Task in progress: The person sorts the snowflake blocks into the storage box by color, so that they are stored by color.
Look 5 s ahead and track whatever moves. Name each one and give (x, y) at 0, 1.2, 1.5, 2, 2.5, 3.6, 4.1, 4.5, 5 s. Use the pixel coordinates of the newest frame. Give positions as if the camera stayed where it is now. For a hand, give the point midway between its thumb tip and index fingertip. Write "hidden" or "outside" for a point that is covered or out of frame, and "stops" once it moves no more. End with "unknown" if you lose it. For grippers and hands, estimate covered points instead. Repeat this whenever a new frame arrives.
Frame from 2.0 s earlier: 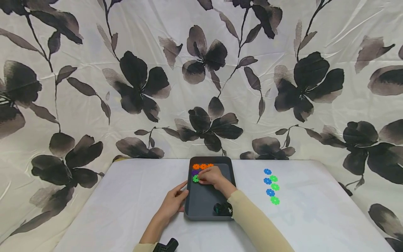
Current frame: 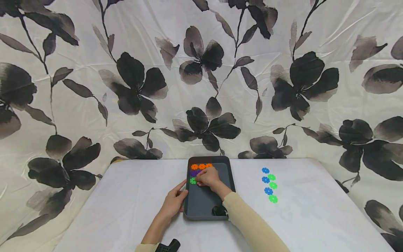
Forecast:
green snowflake block: (273, 199) (273, 199) (273, 199) (273, 199) (273, 199) (273, 198) (272, 199) (273, 199) (259, 198)
right hand: (190, 177) (217, 176) (234, 180) (257, 184) (266, 193) (267, 197) (266, 200) (265, 199) (252, 193)

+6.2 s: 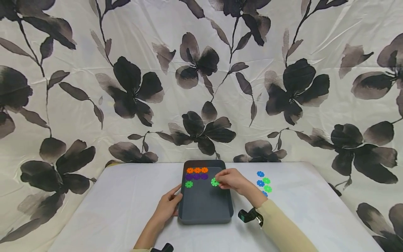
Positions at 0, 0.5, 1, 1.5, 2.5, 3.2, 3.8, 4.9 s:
green snowflake block: (215, 182) (207, 179) (201, 180) (199, 181) stops
right hand: (209, 177) (201, 175) (196, 176) (194, 177) (193, 180) (193, 180) (194, 181) (201, 172)

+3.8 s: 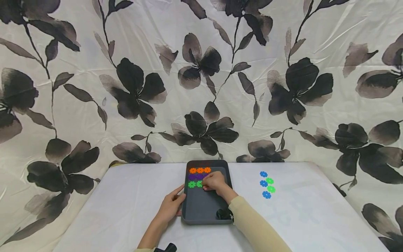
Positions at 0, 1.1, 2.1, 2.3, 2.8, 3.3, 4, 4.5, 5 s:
green snowflake block: (271, 189) (271, 189) (271, 189) (271, 189) (272, 189) (271, 188) (268, 186) (251, 177) (234, 171)
right hand: (197, 181) (204, 173) (252, 174) (259, 176) (265, 184) (264, 187) (262, 181) (246, 172) (228, 167)

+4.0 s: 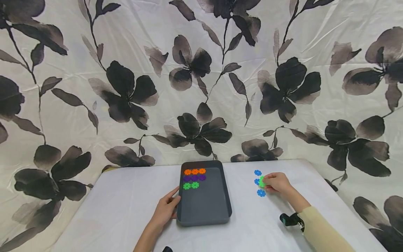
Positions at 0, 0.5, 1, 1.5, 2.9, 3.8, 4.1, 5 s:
green snowflake block: (262, 184) (245, 176) (228, 171) (215, 172) (205, 178) (203, 182) stops
right hand: (257, 180) (240, 172) (223, 167) (211, 168) (200, 174) (199, 178) stops

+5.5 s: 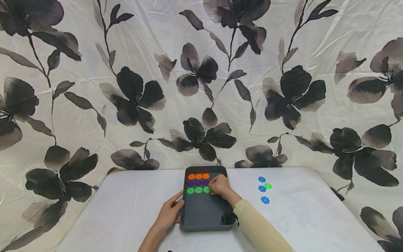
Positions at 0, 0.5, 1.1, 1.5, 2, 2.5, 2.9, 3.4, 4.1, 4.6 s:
green snowflake block: (268, 186) (268, 186) (268, 186) (268, 186) (268, 186) (268, 186) (268, 185) (267, 185) (247, 181) (235, 178)
right hand: (203, 186) (203, 185) (212, 175) (232, 172) (255, 176) (262, 183) (262, 184) (260, 181) (240, 176) (228, 173)

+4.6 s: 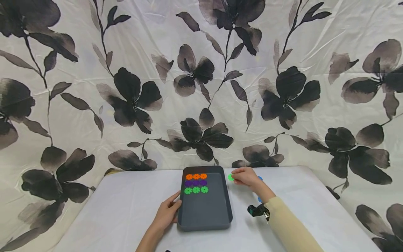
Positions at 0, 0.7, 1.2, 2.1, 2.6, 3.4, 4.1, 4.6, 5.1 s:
green snowflake block: (232, 178) (217, 177) (211, 181) (210, 187) stops
right hand: (225, 173) (211, 174) (205, 178) (205, 183) (205, 183) stops

